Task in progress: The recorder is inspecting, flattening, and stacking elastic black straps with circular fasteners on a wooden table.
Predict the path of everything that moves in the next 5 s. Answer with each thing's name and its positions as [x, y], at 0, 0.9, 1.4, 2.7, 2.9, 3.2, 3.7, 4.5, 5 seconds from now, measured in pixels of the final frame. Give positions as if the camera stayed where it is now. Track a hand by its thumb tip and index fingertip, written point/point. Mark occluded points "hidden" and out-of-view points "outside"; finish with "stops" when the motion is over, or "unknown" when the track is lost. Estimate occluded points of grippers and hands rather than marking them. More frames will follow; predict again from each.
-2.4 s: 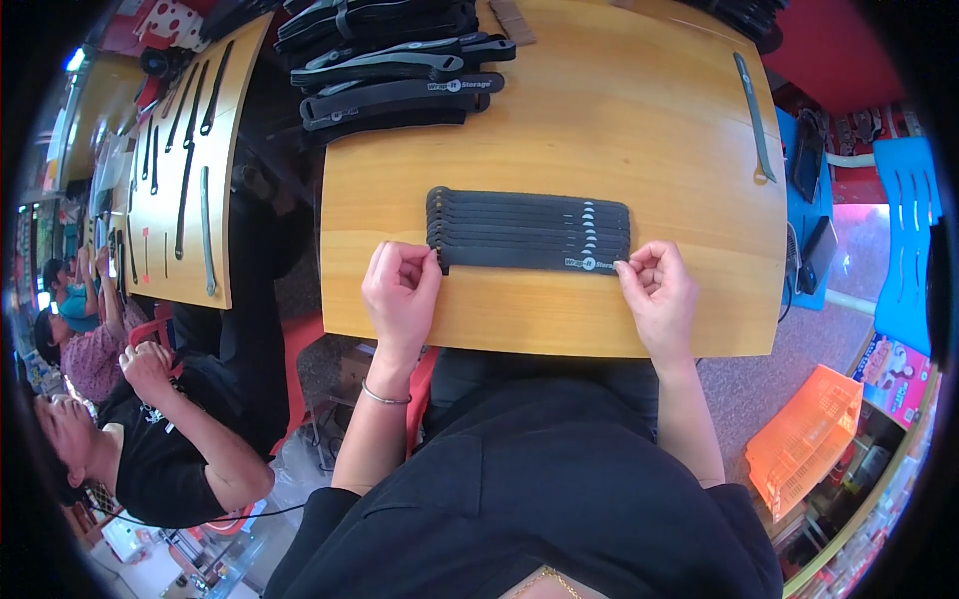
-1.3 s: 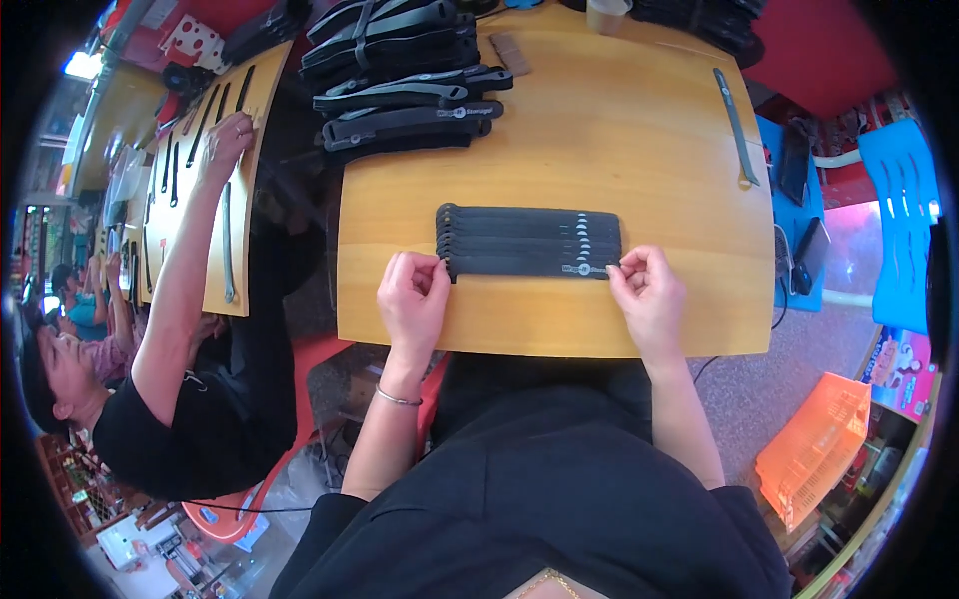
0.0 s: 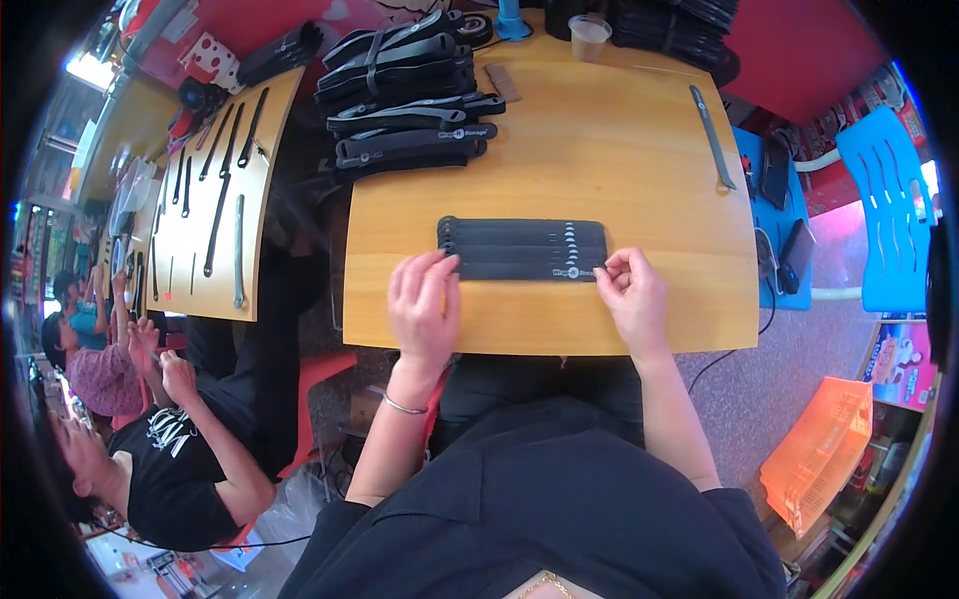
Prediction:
black strap with white logo: [712, 136] [712, 136] [712, 136] [733, 171] [667, 274] [589, 314] [527, 305] [523, 289] [525, 279]
left hand: [456, 275]/[455, 259] [572, 334]/[561, 267] [527, 327]/[501, 263] [559, 325]/[544, 264] [576, 328]/[561, 266] [532, 324]/[543, 304] [470, 311]/[475, 293] [439, 291]/[442, 282] [444, 279]/[442, 271]
right hand: [603, 268]/[617, 264] [608, 268]/[618, 260] [587, 290]/[578, 273] [722, 187]/[729, 176] [651, 268]/[662, 253] [603, 312]/[616, 302] [619, 304]/[619, 291] [613, 291]/[619, 269] [616, 280]/[619, 266]

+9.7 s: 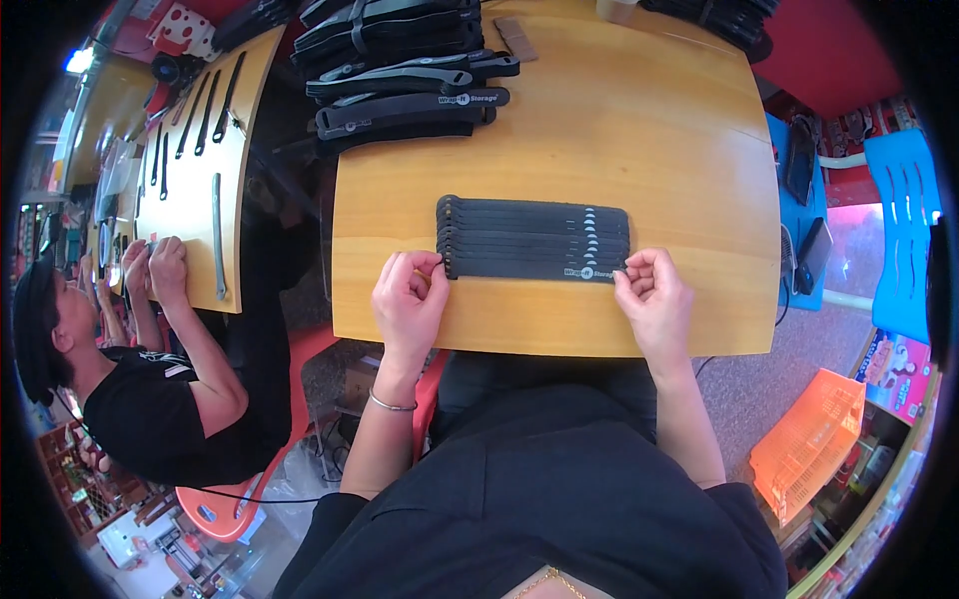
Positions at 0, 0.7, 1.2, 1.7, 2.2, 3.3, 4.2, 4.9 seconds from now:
left hand: [441, 266]/[439, 259] [441, 264]/[439, 259] [441, 264]/[437, 258] [440, 263]/[438, 258] [441, 266]/[438, 258] [453, 263]/[438, 260] [573, 256]/[564, 190] [649, 239]/[638, 170]
right hand: [622, 270]/[637, 261] [621, 270]/[636, 261] [621, 270]/[637, 259] [620, 270]/[635, 258] [620, 270]/[635, 257] [621, 270]/[639, 244] [658, 264]/[664, 244] [669, 259]/[669, 240]

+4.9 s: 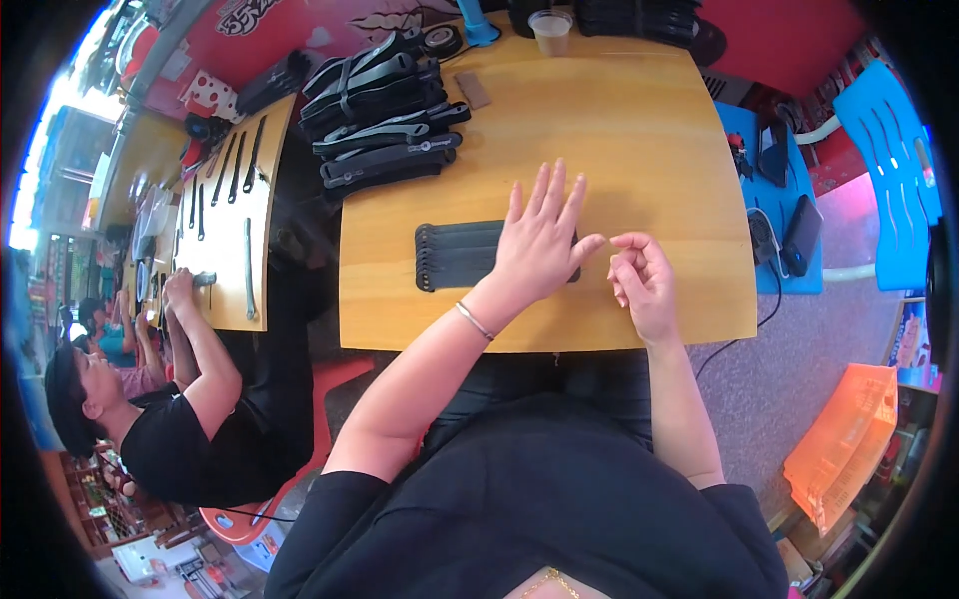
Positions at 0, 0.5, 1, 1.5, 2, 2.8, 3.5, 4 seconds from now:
sheet of overlapping black straps: [489, 253] [489, 253] [489, 253] [489, 253] [489, 253] [503, 251] [448, 293] [511, 299]
left hand: [602, 241]/[584, 181] [564, 227]/[557, 170] unknown
right hand: [620, 254]/[619, 238] [620, 253]/[619, 239] [618, 253]/[617, 239] [623, 251]/[621, 238] [599, 247]/[603, 231] [576, 219]/[585, 215] [502, 306]/[502, 247] [636, 294]/[654, 248]

